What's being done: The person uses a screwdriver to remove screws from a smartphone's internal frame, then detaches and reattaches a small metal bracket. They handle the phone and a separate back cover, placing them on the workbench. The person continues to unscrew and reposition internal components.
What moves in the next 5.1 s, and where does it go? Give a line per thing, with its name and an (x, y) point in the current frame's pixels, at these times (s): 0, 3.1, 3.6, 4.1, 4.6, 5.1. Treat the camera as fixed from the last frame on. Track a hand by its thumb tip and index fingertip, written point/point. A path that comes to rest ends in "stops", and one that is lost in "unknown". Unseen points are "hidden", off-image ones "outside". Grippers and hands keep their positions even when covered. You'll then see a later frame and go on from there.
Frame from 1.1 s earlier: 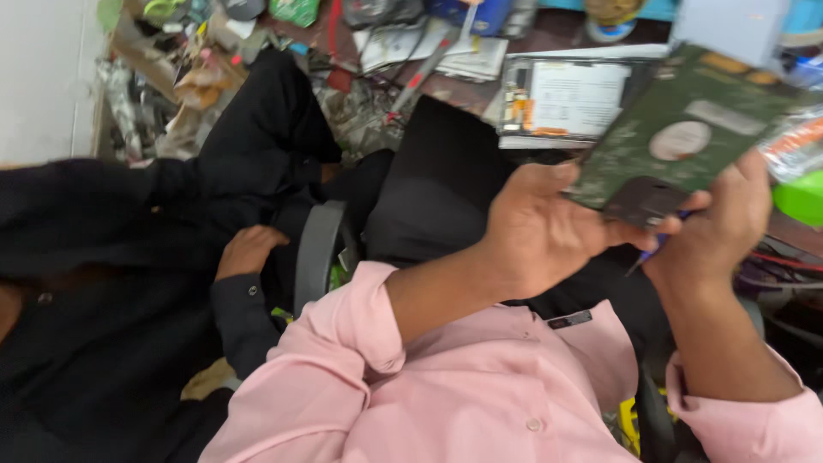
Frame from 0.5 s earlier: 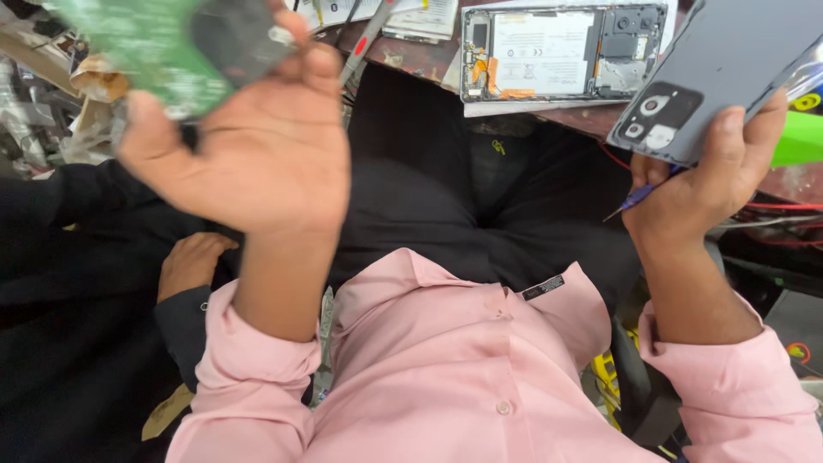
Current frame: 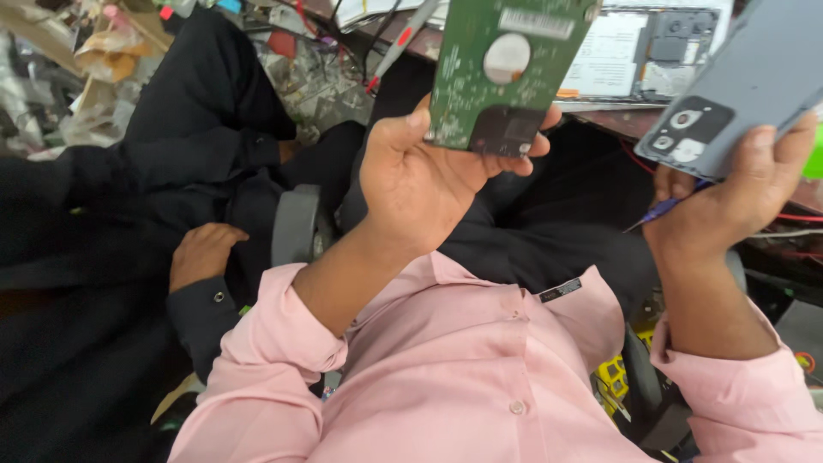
green phone back cover: (508, 64) hidden hidden outside stops
gray-blue phone back cover: (746, 84) (545, 164) (547, 161) (577, 148) outside hidden
small blue-purple screwdriver: (666, 207) (595, 231) (592, 226) (596, 229) (578, 232) (573, 231)
right hand: (758, 132)/(754, 100) (564, 213)/(564, 188) (564, 210)/(562, 188) (567, 211)/(569, 184) (548, 223)/(547, 181) (534, 224)/(536, 183)

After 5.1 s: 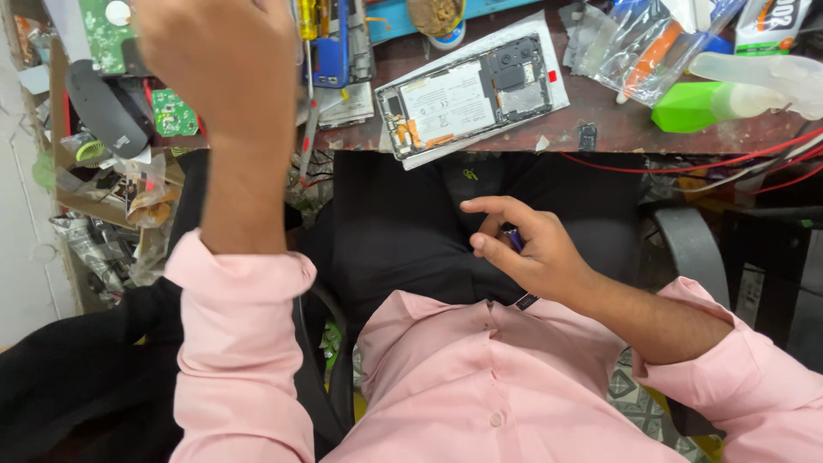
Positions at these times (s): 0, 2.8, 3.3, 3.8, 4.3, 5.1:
small blue-purple screwdriver: (513, 237) hidden (545, 216) (581, 220) (576, 237) (544, 279)
small metal bracket: hidden hidden (545, 56) (552, 102) (513, 151) (488, 216)
small gray plastic pouch: hidden hidden hidden (562, 147) (613, 16) (613, 16)
left hand: outside outside/(606, 4) (513, 88)/(496, 110) (516, 130)/(500, 144) (491, 174)/(482, 186) (483, 220)/(488, 199)
right hand: (478, 241)/(466, 207) (483, 233)/(478, 214) (501, 207)/(499, 183) (567, 145)/(568, 152) (573, 148)/(573, 114) (499, 218)/(491, 218)

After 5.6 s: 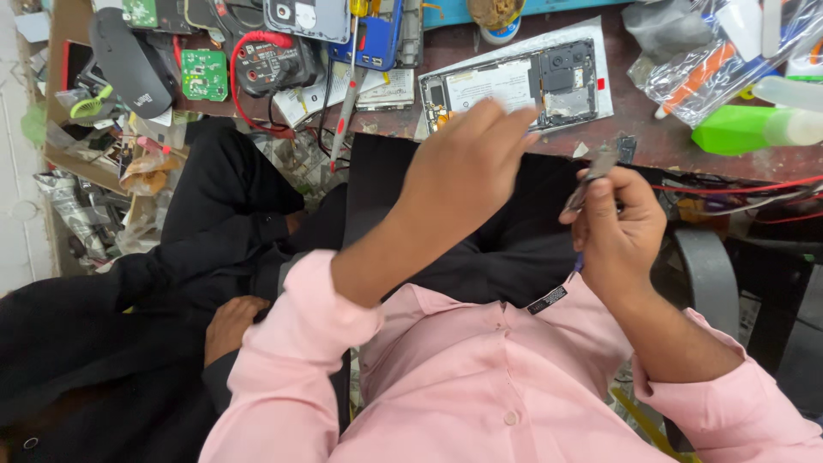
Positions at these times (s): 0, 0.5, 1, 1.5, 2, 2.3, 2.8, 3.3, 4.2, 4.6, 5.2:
small blue-purple screwdriver: (579, 261) (585, 257) (592, 253) (590, 253) (591, 254) (591, 254) (600, 253) (601, 247) hidden hidden (641, 152)
opened smartphone with exposed battery: (509, 87) (509, 87) (519, 97) (514, 107) (497, 152) (489, 162) (493, 107) (492, 95) stops
small metal bracket: (592, 177) (627, 185) (621, 174) (617, 166) (628, 171) (628, 171) (651, 168) (614, 161) (566, 194) (552, 171) (607, 98)
left hand: (537, 140)/(538, 114) (591, 39)/outside (495, 151)/(512, 61) (497, 151)/(502, 68) (505, 183)/(489, 137) (478, 178)/(472, 160) (502, 128)/(497, 114) (540, 186)/(531, 140) (543, 205)/(554, 198) (534, 194)/(537, 188) (551, 129)/(555, 84)
right hand: (601, 184)/(588, 180) (623, 195)/(624, 180) (609, 189)/(617, 173) (606, 184)/(610, 171) (617, 185)/(618, 174) (618, 184)/(621, 175) (633, 180)/(636, 175) (607, 181)/(611, 185) (579, 190)/(591, 174) (527, 216)/(570, 154) (571, 145)/(642, 60)

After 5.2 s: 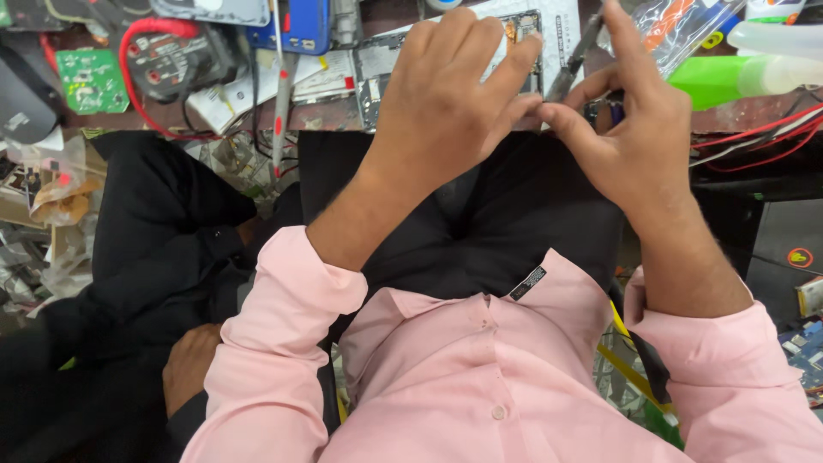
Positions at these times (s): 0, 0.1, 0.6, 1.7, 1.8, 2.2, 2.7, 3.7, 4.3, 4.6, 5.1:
small blue-purple screwdriver: (616, 113) (608, 108) (614, 89) (606, 78) (601, 77) (587, 68) (592, 67) hidden hidden hidden hidden
small metal bracket: (575, 58) (561, 56) (569, 41) (551, 42) (547, 42) (529, 45) (528, 43) (543, 46) stops
left hand: (521, 98)/(522, 48) (518, 96)/(526, 43) (519, 95)/(525, 41) (518, 99)/(507, 17) (511, 96)/(507, 17) (488, 75)/(507, 9) (489, 70)/(503, 8) (538, 44)/outside (541, 41)/outside (548, 47)/(540, 3) (553, 50)/(542, 2)
right hand: (541, 113)/(610, 11) (537, 109)/(594, 7) (540, 100)/outside (530, 100)/outside (533, 101)/outside (525, 103)/outside (525, 103)/outside (531, 105)/(555, 94) (533, 101)/(541, 90) stops

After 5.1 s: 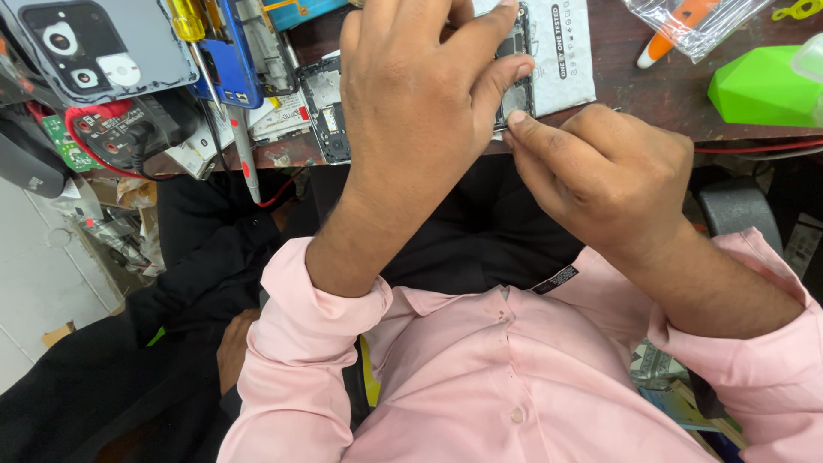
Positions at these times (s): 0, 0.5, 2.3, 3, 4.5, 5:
small blue-purple screwdriver: hidden hidden (593, 157) (647, 241) (606, 78) (567, 75)
small metal bracket: (517, 62) (517, 60) (512, 93) stops
left hand: (534, 67)/(510, 11) (532, 64)/(508, 1) outside (442, 238)/(432, 223) (518, 108)/(512, 104) (473, 103)/(517, 76)
right hand: (515, 132)/(520, 126) (513, 131)/(518, 126) (606, 166)/(570, 110) (599, 226)/(674, 198) (634, 63)/(664, 77) (605, 73)/(621, 82)

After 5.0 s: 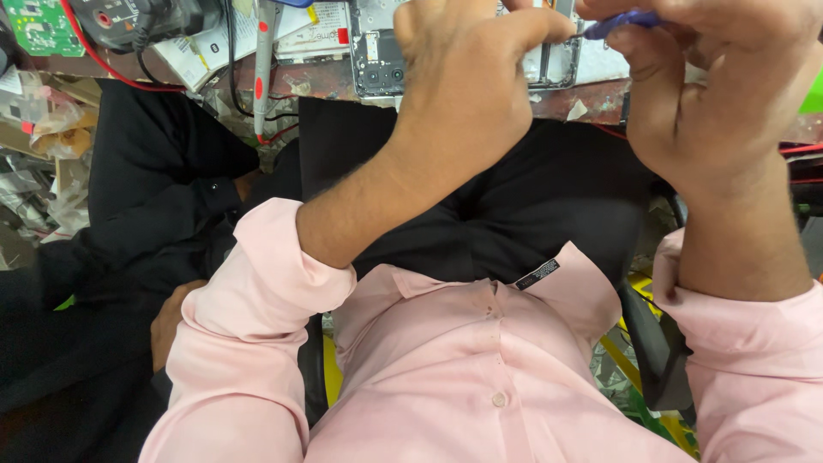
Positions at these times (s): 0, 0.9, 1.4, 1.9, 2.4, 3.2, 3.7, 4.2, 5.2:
small blue-purple screwdriver: (633, 21) (596, 25) (619, 16) (616, 16) (631, 20) (606, 23) (704, 25) (710, 27) (698, 28)
left hand: (516, 53)/(568, 28) (505, 59)/(557, 28) (552, 76)/outside (563, 66)/outside (563, 66)/(567, 1) (567, 72)/(562, 2) (549, 17)/outside outside unknown
right hand: (660, 30)/(700, 19) (625, 36)/(653, 15) (641, 39)/(656, 4) (650, 36)/outside (683, 33)/outside (647, 36)/(661, 7) (663, 24)/outside (670, 14)/(789, 21) (645, 9)/(736, 15)

